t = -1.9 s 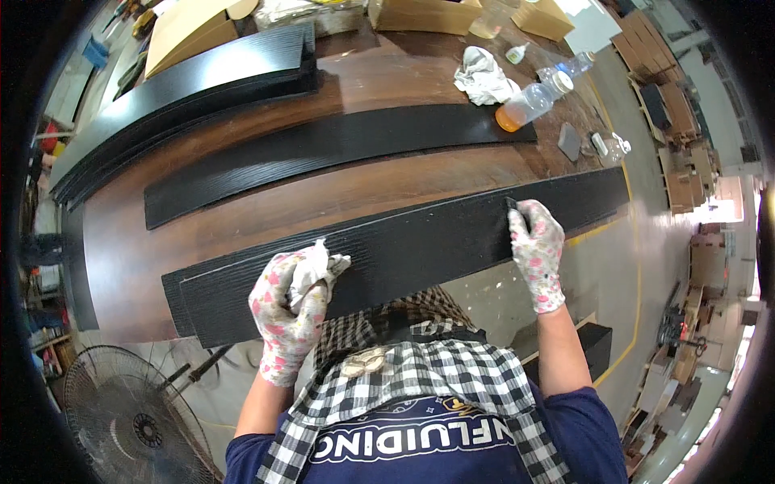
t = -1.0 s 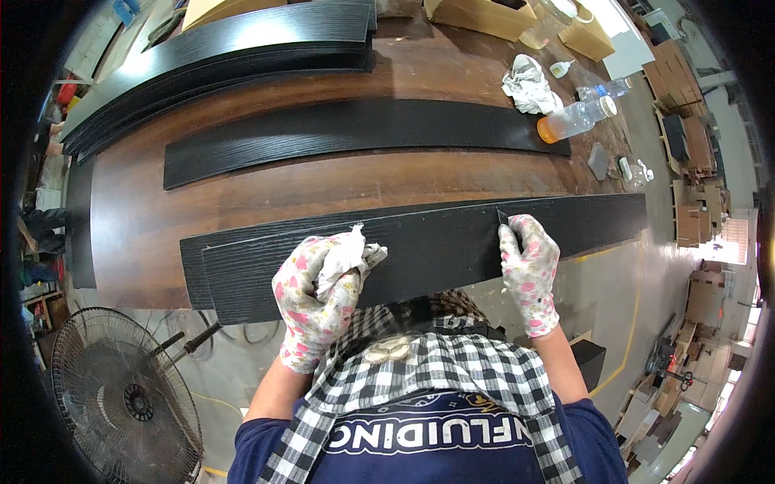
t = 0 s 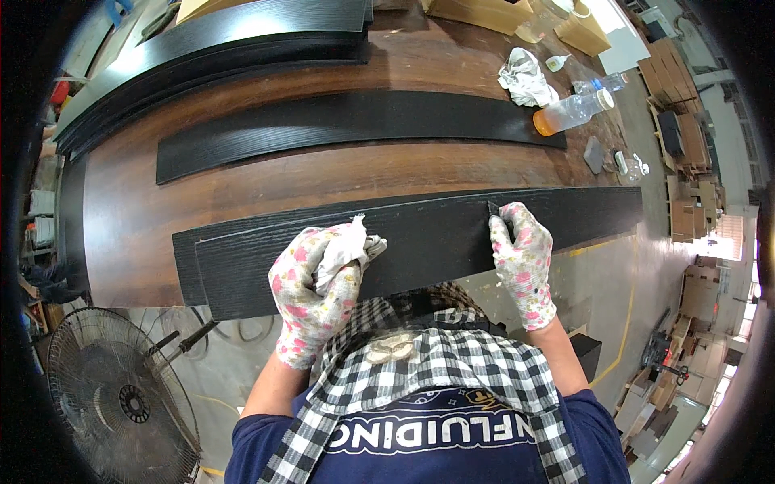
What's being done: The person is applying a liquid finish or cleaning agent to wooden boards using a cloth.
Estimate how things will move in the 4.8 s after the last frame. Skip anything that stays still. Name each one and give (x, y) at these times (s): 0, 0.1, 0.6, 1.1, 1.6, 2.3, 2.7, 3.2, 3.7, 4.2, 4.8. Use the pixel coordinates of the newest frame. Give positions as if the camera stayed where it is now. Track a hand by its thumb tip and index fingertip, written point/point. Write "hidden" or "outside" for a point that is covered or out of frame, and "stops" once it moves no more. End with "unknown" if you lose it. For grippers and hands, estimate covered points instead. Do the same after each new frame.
long black wooden board: (409, 246) (409, 245) (397, 246) (386, 246) (409, 241) (427, 234) (421, 232) (400, 238) (404, 229) (390, 208) (401, 210)
crumpled white wiping cloth: (345, 249) (345, 248) (323, 250) (300, 244) (300, 243) (293, 238) (245, 245) (253, 242) (420, 201) (564, 192) (590, 213)
small dark scraper blade: (493, 209) (472, 209) (412, 218) hidden hidden (603, 192) hidden hidden hidden hidden hidden
left hand: (349, 266)/(344, 237) (346, 264)/(343, 235) (315, 268)/(306, 231) (282, 261)/(267, 224) (277, 251)/(267, 214) (275, 244)/(267, 212) (232, 244)/(217, 222) (252, 258)/(243, 231) (441, 228)/(447, 193) (565, 219)/(578, 201) (583, 238)/(600, 220)
right hand: (496, 218)/(498, 216) (475, 223)/(478, 219) (421, 234)/(421, 223) (404, 235)/(406, 230) (489, 208)/(489, 214) (600, 193)/(600, 199) (613, 187)/(614, 188) (645, 199)/(648, 195) (605, 187)/(605, 176) (599, 178)/(598, 171) (600, 186)/(600, 178)

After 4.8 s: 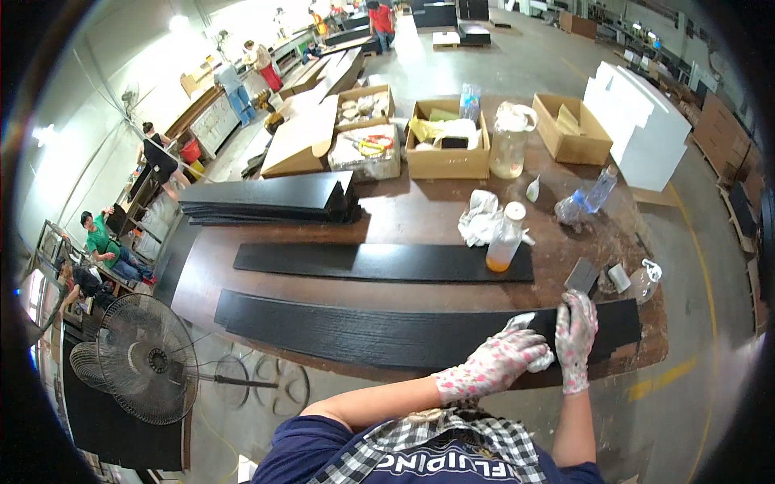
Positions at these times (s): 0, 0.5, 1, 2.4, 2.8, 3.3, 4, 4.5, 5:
long black wooden board: (418, 339) (422, 340) (422, 340) (422, 340) (422, 340) (409, 354) (395, 377) (376, 373) (374, 364)
crumpled white wiping cloth: (530, 339) (557, 309) (541, 325) (395, 314) (416, 298) (441, 330) (405, 327) (337, 312) (389, 315)
white-capped bottle of amber liquid: (505, 238) (505, 238) (510, 234) (353, 292) (387, 283) (293, 249) (297, 246) (293, 239) (289, 236)
left hand: (520, 366)/(544, 347) (527, 298)/(527, 266) (510, 257)/(502, 214) (321, 297)/(333, 272) (357, 304)/(366, 259) (302, 272)/(288, 239) (304, 272)/(294, 242) (299, 261)/(288, 236) (295, 261)/(283, 236)
right hand: (564, 309)/(567, 300) (568, 305)/(568, 290) (528, 332)/(533, 307) (416, 303)/(407, 285) (430, 292)/(429, 266) (437, 331)/(435, 317) (400, 331)/(398, 317) (328, 330)/(320, 318) (384, 320)/(380, 310)

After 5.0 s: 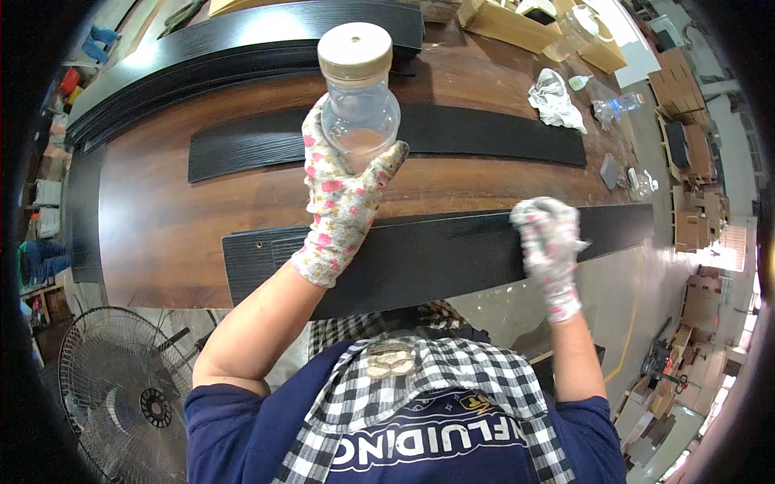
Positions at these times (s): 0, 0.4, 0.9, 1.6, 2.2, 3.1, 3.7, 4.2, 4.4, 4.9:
long black wooden board: (418, 260) (436, 257) (436, 261) (444, 258) (452, 256) (497, 239) (521, 263) (497, 258) (489, 250) (483, 249)
crumpled white wiping cloth: (536, 220) (578, 230) (563, 237) (576, 228) (530, 235) (457, 245) (547, 237) (606, 220) (588, 237) (555, 225)
white-capped bottle of amber liquid: (360, 103) (349, 117) (352, 128) (353, 137) (354, 144) (376, 123) (559, 190) (536, 160) (458, 117) (474, 119)
left hand: (402, 153)/(336, 104) (391, 159)/(331, 115) (389, 169)/(338, 119) unknown
right hand: (523, 225)/(521, 214) (566, 228)/(564, 223) (550, 239)/(549, 226) (554, 226)/(554, 215) (528, 230)/(525, 218) (474, 232)/(472, 202) (587, 218)/(573, 196) (612, 206)/(619, 189) (587, 227)/(588, 218) (543, 230)/(542, 218)

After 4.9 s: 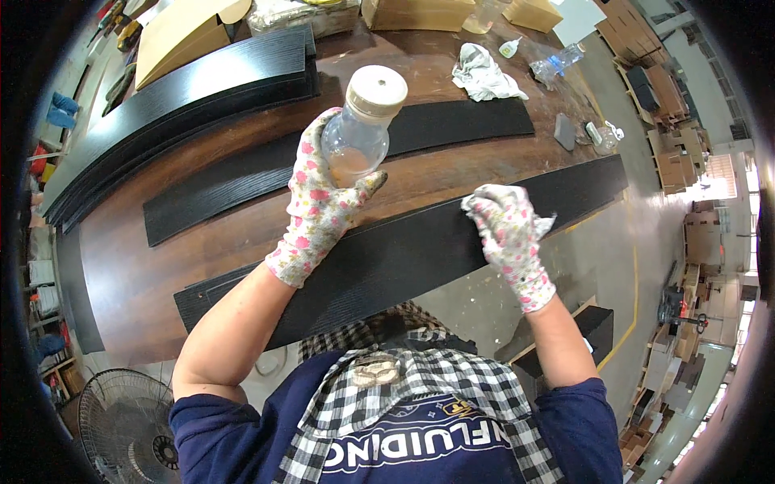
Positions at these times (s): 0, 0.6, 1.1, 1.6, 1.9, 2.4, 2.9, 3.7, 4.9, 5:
long black wooden board: (406, 255) (403, 256) (413, 254) (407, 255) (401, 259) (414, 253) (469, 235) (518, 218) (521, 213) (538, 213)
crumpled white wiping cloth: (490, 208) (490, 209) (550, 202) (508, 208) (483, 210) (481, 208) (511, 204) (611, 182) (593, 184) (609, 183)
white-capped bottle of amber liquid: (361, 128) (359, 131) (361, 133) (356, 135) (366, 134) (348, 141) (441, 113) (429, 145) (449, 146) (494, 147)
left hand: (382, 176)/(337, 115) (379, 180)/(337, 119) (382, 180)/(340, 118) (378, 184)/(336, 123) (383, 183)/(342, 119) (368, 184)/(326, 119) (466, 157)/(418, 94) (457, 176)/(417, 124) (467, 171)/(439, 125) (506, 171)/(488, 116)
right hand: (478, 217)/(473, 204) (482, 218)/(471, 205) (534, 197)/(531, 189) (495, 214)/(492, 203) (471, 226)/(456, 214) (465, 217)/(455, 214) (470, 209)/(465, 202) (601, 173)/(602, 163) (585, 181)/(580, 170) (603, 176)/(598, 167)

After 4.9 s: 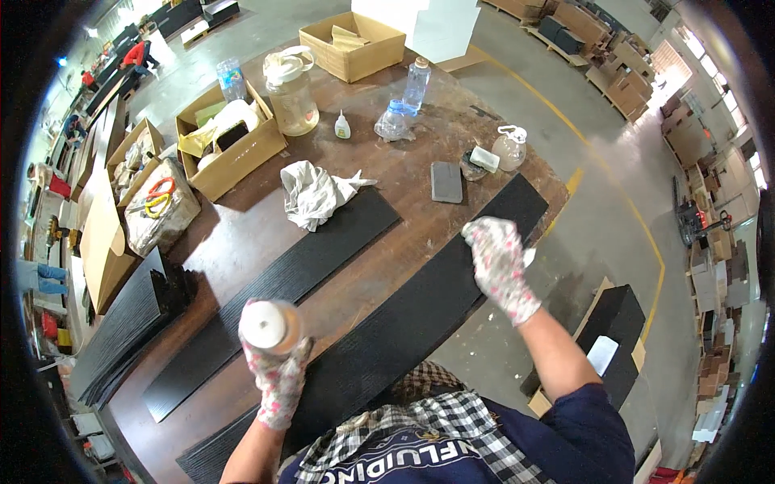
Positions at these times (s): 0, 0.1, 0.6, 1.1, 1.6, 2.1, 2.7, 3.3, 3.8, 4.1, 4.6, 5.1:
long black wooden board: (400, 332) (413, 329) (408, 330) (435, 309) (439, 310) (417, 325) (414, 316) (403, 317) (382, 336) (335, 385) (327, 398) (314, 404)
crumpled white wiping cloth: (493, 241) (520, 221) (506, 229) (533, 192) (536, 187) (517, 195) (541, 193) (553, 181) (400, 338) (479, 244) (377, 347) (444, 209)
white-capped bottle of amber liquid: (274, 327) (311, 307) (321, 308) (324, 315) (322, 312) (319, 302) (300, 293) (259, 307) (228, 340) (196, 389) (206, 424) (223, 435)
left hand: (303, 338)/(258, 312) (341, 318)/(291, 282) (347, 322)/(300, 284) (356, 330)/(305, 285) (356, 326)/(305, 281) (351, 323)/(300, 283) (333, 313)/(285, 282) (295, 312)/(237, 290) (261, 345)/(213, 332) (233, 390)/(177, 374) (241, 422)/(183, 406) (266, 432)/(218, 429)
right hand: (479, 244)/(469, 232) (508, 217)/(499, 207) (494, 231)/(488, 222) (520, 194)/(517, 185) (525, 183)/(521, 179) (496, 191)/(497, 188) (536, 196)/(532, 186) (548, 174)/(544, 169) (374, 360)/(355, 340) (473, 244)/(469, 229) (357, 366)/(340, 352) (442, 218)/(433, 194)

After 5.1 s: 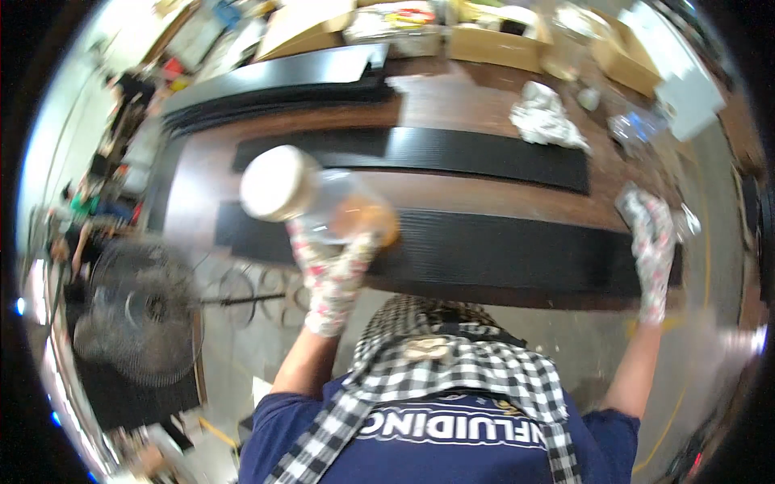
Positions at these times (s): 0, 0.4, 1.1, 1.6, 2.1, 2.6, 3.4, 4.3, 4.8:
long black wooden board: (442, 248) (376, 242) (389, 226) (387, 232) (454, 250) (507, 259) (434, 243) (430, 152) (409, 157)
crumpled white wiping cloth: (636, 212) (538, 241) (550, 223) (584, 227) (517, 313) (463, 277) (522, 255) (509, 125) (437, 98)
white-capped bottle of amber liquid: (321, 201) (415, 262) (429, 257) (435, 268) (376, 316) (377, 289) (409, 280) (397, 267) (392, 260)
left hand: (372, 231)/(316, 195) (442, 312)/(381, 230) (445, 313)/(399, 230) (439, 324)/(406, 233) (386, 346)/(388, 278) (393, 332)/(380, 255) (408, 329)/(397, 256) (414, 313)/(383, 233) (406, 299)/(377, 225)
right hand: (631, 215)/(635, 195) (544, 290)/(524, 222) (550, 256)/(533, 194) (566, 226)/(568, 199) (512, 311)/(505, 299) (459, 287)/(458, 251) (525, 299)/(514, 242) (510, 154)/(493, 133) (426, 101)/(425, 96)

